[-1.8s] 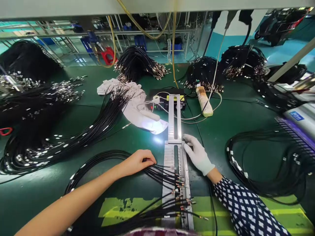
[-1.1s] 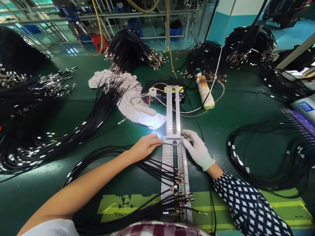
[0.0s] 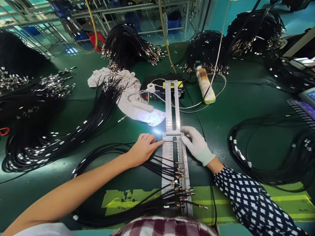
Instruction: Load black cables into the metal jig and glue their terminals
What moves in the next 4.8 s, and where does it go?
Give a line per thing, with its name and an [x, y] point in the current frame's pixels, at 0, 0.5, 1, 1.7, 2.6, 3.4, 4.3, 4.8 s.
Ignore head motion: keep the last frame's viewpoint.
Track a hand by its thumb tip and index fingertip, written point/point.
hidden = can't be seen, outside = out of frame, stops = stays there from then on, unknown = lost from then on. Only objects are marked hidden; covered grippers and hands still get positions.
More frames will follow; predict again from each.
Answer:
left hand: [156, 146]/[164, 143] [158, 143]/[161, 142] [159, 145]/[161, 143] [160, 146]/[163, 144] [160, 159]/[162, 160] [157, 148]/[164, 147] [159, 157]/[159, 159] [163, 154]/[167, 154]

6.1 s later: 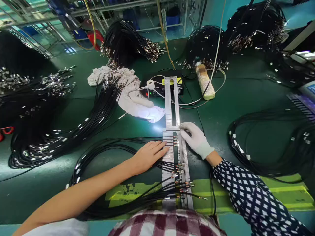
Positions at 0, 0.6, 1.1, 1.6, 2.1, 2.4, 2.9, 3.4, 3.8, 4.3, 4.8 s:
looped bunch of black cables: [108, 144] [101, 151] [96, 154] [107, 142] [110, 141] [111, 141] [106, 145] [107, 143] [109, 143] [108, 142] [106, 144]
left hand: [157, 153]/[169, 148] [161, 151]/[167, 146] [157, 151]/[158, 154] [157, 148]/[165, 145] [160, 147]/[165, 145] [159, 149]/[166, 146] [160, 159]/[163, 155] [157, 149]/[161, 147] [159, 150]/[163, 147] [154, 150]/[164, 147] [160, 157]/[167, 155]
right hand: [182, 131]/[179, 128] [178, 127]/[180, 120] [188, 129]/[187, 122] [187, 130]/[185, 124] [186, 131]/[185, 124] [186, 131]/[184, 125] [187, 136]/[185, 129] [187, 136]/[185, 129] [187, 136]/[185, 130] [186, 135]/[184, 130] [187, 139]/[186, 132]

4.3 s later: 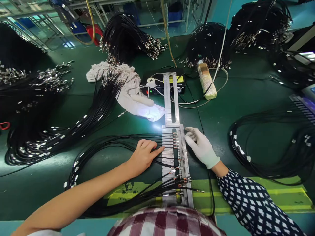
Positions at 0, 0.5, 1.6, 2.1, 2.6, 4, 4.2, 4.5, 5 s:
left hand: [154, 150]/[164, 147] [160, 156]/[166, 155] [157, 153]/[164, 151] [159, 162]/[164, 160] [159, 156]/[165, 154] [156, 163]/[163, 159] [155, 164]/[160, 164] [153, 160]/[164, 158] [154, 159]/[166, 156]
right hand: [187, 136]/[185, 130] [188, 140]/[186, 132] [187, 140]/[186, 133] [187, 142]/[185, 135] stops

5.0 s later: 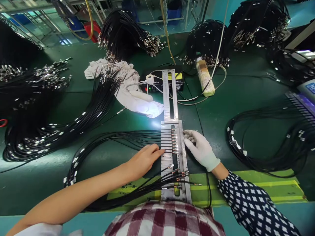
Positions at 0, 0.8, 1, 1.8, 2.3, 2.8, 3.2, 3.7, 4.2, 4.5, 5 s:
slotted metal jig: [172, 134] [172, 134] [173, 134] [174, 120] stops
looped bunch of black cables: [106, 137] [100, 140] [99, 139] [97, 139] [95, 131] [93, 124] [86, 127] [95, 123] [95, 123] [96, 123] [100, 120]
left hand: [153, 154]/[165, 152] [156, 156]/[166, 151] [171, 149]/[168, 129] [169, 134]/[166, 118] [126, 182]/[121, 172] [123, 156]/[118, 157] [107, 156]/[110, 158] [113, 162]/[110, 166] [145, 152]/[147, 147] [158, 146]/[162, 146] [160, 140]/[166, 140]
right hand: [186, 139]/[183, 132] [177, 140]/[181, 129] [178, 139]/[180, 130] [180, 125]/[180, 119] [181, 125]/[181, 120] [181, 125]/[182, 121] [183, 127]/[182, 122] [187, 131]/[184, 126] stops

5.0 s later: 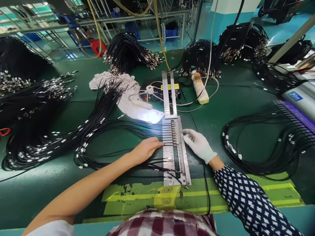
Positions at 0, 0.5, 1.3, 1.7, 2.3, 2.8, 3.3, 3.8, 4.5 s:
looped bunch of black cables: [103, 127] [106, 127] [103, 129] [107, 127] [110, 125] [107, 125] [104, 129] [103, 131] [103, 133]
left hand: [160, 146]/[165, 146] [158, 147]/[166, 147] [159, 152]/[164, 151] [162, 150]/[169, 149] [163, 149]/[169, 149] [164, 135]/[170, 131] [166, 137]/[171, 130] [168, 151]/[177, 148] [154, 190]/[155, 183]

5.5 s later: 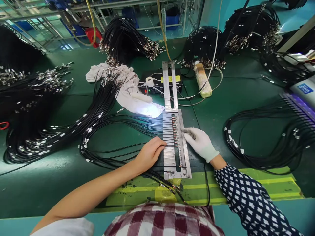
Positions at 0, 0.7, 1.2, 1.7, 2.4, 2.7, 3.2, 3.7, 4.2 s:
left hand: [163, 146]/[167, 146] [164, 149]/[166, 148] [163, 146]/[167, 145] [159, 150]/[168, 147] [161, 167]/[162, 168] [160, 154]/[164, 155] [160, 152]/[166, 150] [156, 152]/[166, 149] [160, 173]/[161, 172]

